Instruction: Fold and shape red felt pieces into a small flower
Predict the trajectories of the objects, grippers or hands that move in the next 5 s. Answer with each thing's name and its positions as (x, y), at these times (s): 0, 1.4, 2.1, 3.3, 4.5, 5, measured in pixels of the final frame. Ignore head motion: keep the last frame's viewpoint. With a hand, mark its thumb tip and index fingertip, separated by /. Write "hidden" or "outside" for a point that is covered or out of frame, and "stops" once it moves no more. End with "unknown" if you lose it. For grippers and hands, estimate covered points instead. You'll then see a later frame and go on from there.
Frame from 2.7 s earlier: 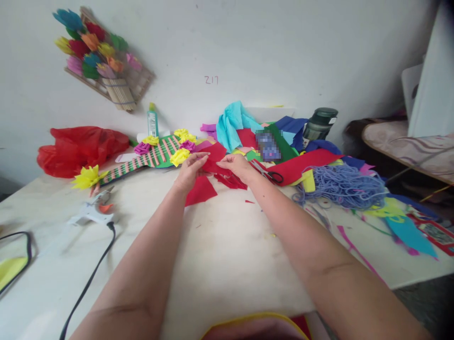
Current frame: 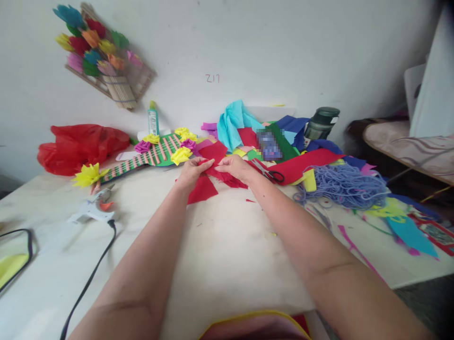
left hand: (214, 163)/(209, 165) (213, 166)/(210, 165) (215, 165)/(209, 165) (207, 167)/(209, 162) (204, 168)/(208, 162) (214, 166)/(211, 170)
right hand: (215, 168)/(223, 171) (215, 164)/(219, 166) (216, 162)/(220, 164) (220, 164)/(218, 160) (218, 163)/(218, 162) (217, 168)/(215, 163)

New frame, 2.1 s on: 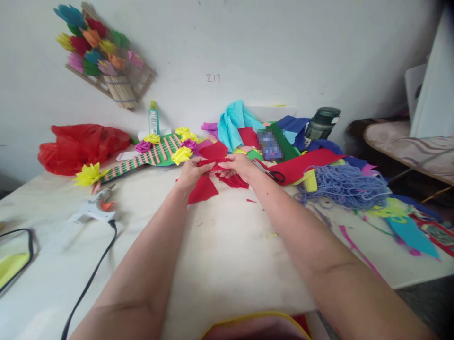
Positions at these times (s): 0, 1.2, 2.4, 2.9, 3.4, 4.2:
left hand: (216, 165)/(210, 165) (208, 167)/(210, 162) (205, 168)/(209, 162) (214, 166)/(212, 170) (216, 169)/(209, 173) (216, 168)/(208, 174)

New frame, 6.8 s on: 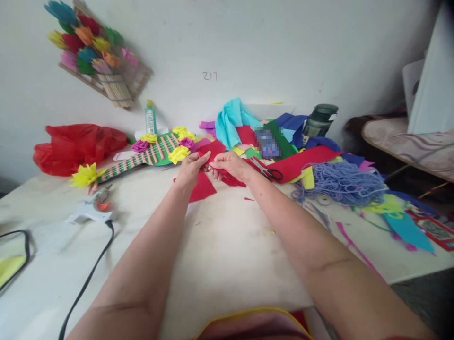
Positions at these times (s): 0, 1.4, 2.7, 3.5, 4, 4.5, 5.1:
small rolled red piece: (208, 164) (202, 160) (204, 163) (201, 158) (197, 161) (191, 161) hidden
thin stick: hidden hidden (221, 158) (226, 147) (223, 152) (222, 157) hidden
left hand: (212, 154)/(204, 163) (203, 144)/(198, 157) (211, 151)/(206, 160) (200, 146)/(203, 154) (197, 148)/(198, 154) (198, 164)/(194, 163) (199, 179)/(189, 177)
right hand: (209, 165)/(215, 170) (217, 158)/(221, 160) (225, 152)/(230, 152) (236, 145)/(239, 145) (234, 153)/(235, 152) (229, 158)/(229, 157) (232, 158)/(230, 159)

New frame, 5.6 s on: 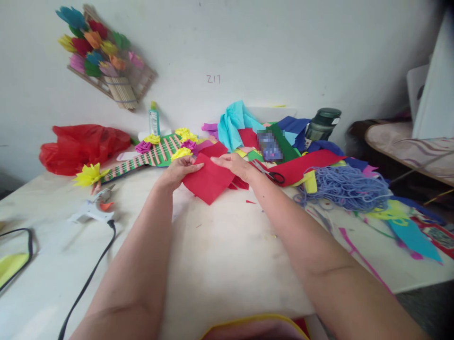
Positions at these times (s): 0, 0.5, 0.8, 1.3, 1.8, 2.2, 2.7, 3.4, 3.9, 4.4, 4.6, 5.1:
red square felt sheet: (209, 179) (211, 179) (212, 181) (214, 181) (214, 181) (215, 181) (216, 182) (215, 182) (218, 180) (218, 182) (218, 183) (216, 185)
left hand: (204, 165)/(196, 164) (207, 169)/(205, 168) (206, 166)/(205, 170) (208, 170)/(210, 169) (204, 168)/(210, 162) (204, 168)/(210, 160) (202, 169)/(208, 163) (203, 168)/(207, 166) (209, 171)/(214, 162) (210, 172)/(208, 170) (209, 171)/(208, 170) (214, 171)/(208, 173)
right hand: (212, 161)/(216, 168) (216, 166)/(222, 167) (217, 168)/(220, 167) (218, 169)/(220, 166) (220, 166)/(217, 160) (220, 166)/(219, 160) (221, 166)/(216, 160) (223, 166)/(217, 163) (219, 158)/(223, 166) (217, 163)/(229, 167) stops

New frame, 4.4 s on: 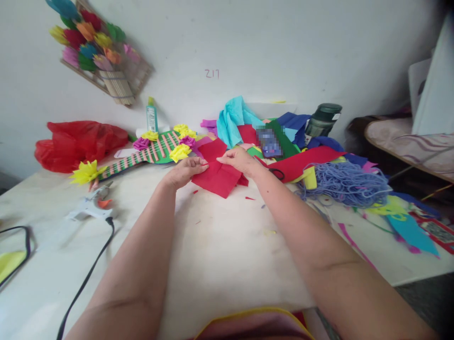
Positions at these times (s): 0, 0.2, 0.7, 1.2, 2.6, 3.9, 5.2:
red square felt sheet: (217, 178) (217, 178) (216, 181) (216, 181) (210, 167) (215, 170) (216, 174)
left hand: (209, 169)/(207, 166) (208, 168)/(207, 167) (213, 167)/(207, 169) (216, 169)/(211, 170) (204, 151)/(198, 163) (205, 156)/(199, 165) (206, 162)/(202, 167)
right hand: (217, 160)/(228, 164) (216, 160)/(230, 164) (214, 161)/(228, 165) (215, 161)/(225, 166) (213, 160)/(216, 158) (215, 157)/(217, 156) (217, 159)/(213, 154)

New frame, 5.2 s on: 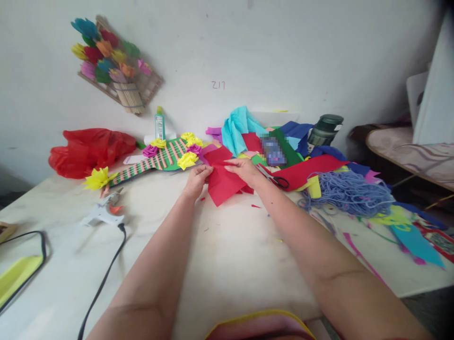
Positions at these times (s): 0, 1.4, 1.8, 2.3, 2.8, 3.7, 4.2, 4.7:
left hand: (214, 170)/(210, 175) (217, 167)/(212, 176) (218, 165)/(212, 175) stops
right hand: (225, 168)/(220, 163) (228, 171)/(219, 171) (224, 168)/(222, 169) (223, 167)/(233, 173) (223, 168)/(230, 173) stops

